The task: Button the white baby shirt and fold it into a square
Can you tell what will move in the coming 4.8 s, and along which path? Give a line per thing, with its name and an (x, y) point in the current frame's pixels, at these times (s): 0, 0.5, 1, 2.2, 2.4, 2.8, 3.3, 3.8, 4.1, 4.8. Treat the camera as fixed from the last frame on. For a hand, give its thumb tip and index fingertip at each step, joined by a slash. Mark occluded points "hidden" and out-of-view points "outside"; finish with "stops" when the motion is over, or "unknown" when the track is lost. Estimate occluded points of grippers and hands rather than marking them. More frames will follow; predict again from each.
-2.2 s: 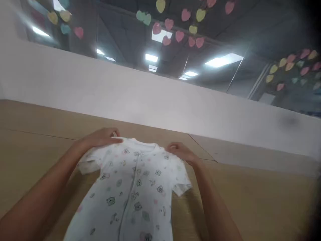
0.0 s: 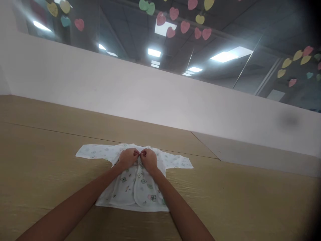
left hand: (138, 153)/(138, 154) (138, 153)/(139, 154) (140, 151)/(140, 153) (143, 159)/(143, 151) (141, 158)/(142, 150) (142, 159)/(144, 150) (137, 175)/(142, 166) stops
right hand: (142, 153)/(142, 153) (143, 153)/(142, 154) (144, 154)/(141, 152) (144, 163)/(141, 155) (143, 161)/(142, 150) (143, 163)/(143, 150) (140, 179)/(143, 176) stops

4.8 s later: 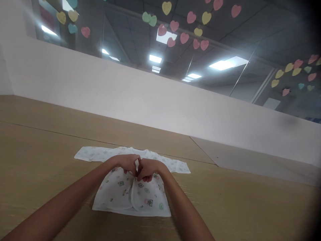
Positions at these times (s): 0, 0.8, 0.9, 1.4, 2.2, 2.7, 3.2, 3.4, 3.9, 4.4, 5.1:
left hand: (136, 177)/(140, 170) (134, 176)/(139, 166) (135, 177)/(140, 167) (133, 176)/(139, 167) (135, 152)/(137, 149) (137, 158)/(139, 156) (137, 157)/(138, 157) (137, 157)/(138, 157) (137, 157)/(138, 154) (137, 156)/(137, 155) (135, 157)/(136, 157)
right hand: (140, 181)/(141, 180) (138, 181)/(140, 180) (139, 181)/(140, 179) (138, 181)/(139, 180) (138, 156)/(140, 154) (143, 156)/(141, 155) (141, 157)/(140, 158) (141, 156)/(140, 158) (139, 159)/(139, 159) stops

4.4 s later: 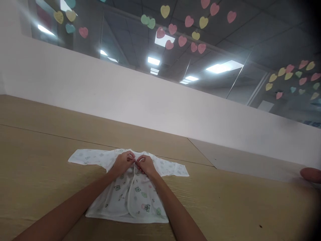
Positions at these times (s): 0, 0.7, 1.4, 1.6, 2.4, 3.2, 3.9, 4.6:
left hand: (134, 159)/(134, 158) (132, 160)/(133, 159) (130, 161)/(134, 158) (131, 162)/(136, 159) (135, 168)/(138, 160) (136, 166)/(137, 159) (131, 173)/(138, 166) (132, 182)/(140, 170)
right hand: (137, 163)/(137, 162) (137, 162)/(137, 163) (134, 164)/(138, 167) (138, 170)/(139, 172) (140, 169)/(140, 171) (140, 170)/(139, 169) (139, 173)/(140, 176) (141, 185)/(140, 182)

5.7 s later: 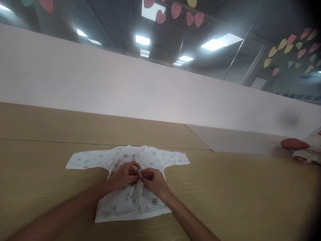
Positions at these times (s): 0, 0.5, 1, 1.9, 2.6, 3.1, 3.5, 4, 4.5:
white patterned baby shirt: (134, 184) (133, 184) (135, 184) (134, 185) (136, 181) (138, 138) (142, 164) stops
left hand: (139, 177)/(140, 171) (139, 175)/(141, 169) (140, 177)/(140, 169) (137, 177)/(137, 173) (91, 153)/(93, 151) (86, 111)/(83, 110) (78, 149)/(78, 146) (79, 152)/(81, 152) (84, 156)/(83, 156)
right hand: (142, 177)/(139, 174) (141, 175)/(139, 175) (143, 177)/(139, 175) (140, 179)/(138, 175) (181, 155)/(176, 153) (195, 127)/(194, 126) (201, 160)/(201, 161) (200, 165)/(197, 169) (159, 146)/(152, 142)

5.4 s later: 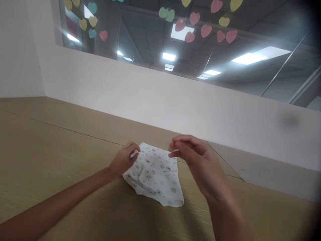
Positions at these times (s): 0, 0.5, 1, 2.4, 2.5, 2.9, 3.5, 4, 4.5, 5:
left hand: (136, 153)/(138, 154) (159, 186)/(167, 188) (133, 167)/(135, 164) unknown
right hand: (177, 141)/(172, 141) (185, 157)/(177, 156) (179, 183)/(184, 184) (179, 176)/(180, 177) (176, 170)/(183, 174) (171, 174)/(178, 175) (168, 168)/(175, 171) (168, 169)/(171, 173) (167, 168)/(167, 170) (168, 170)/(166, 164)

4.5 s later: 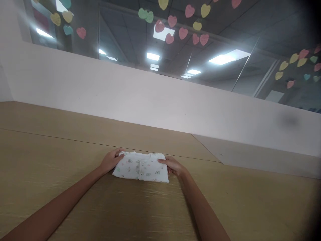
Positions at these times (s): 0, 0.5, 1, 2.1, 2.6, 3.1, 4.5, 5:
white patterned baby shirt: (141, 167) (141, 167) (141, 167) (141, 167) (141, 167) (141, 167) (143, 163) (155, 145)
left hand: (124, 155)/(125, 153) (124, 154)/(124, 153) (124, 154)/(125, 152) (123, 152)/(124, 154) (122, 150)/(123, 155) (123, 151)/(123, 154) (123, 145)/(124, 148) (119, 118)/(119, 118)
right hand: (157, 160)/(157, 162) (158, 162)/(156, 158) (158, 159)/(158, 161) (158, 160)/(157, 161) (158, 160)/(158, 162) (158, 160)/(159, 162) (166, 150)/(167, 156) (209, 125)/(207, 129)

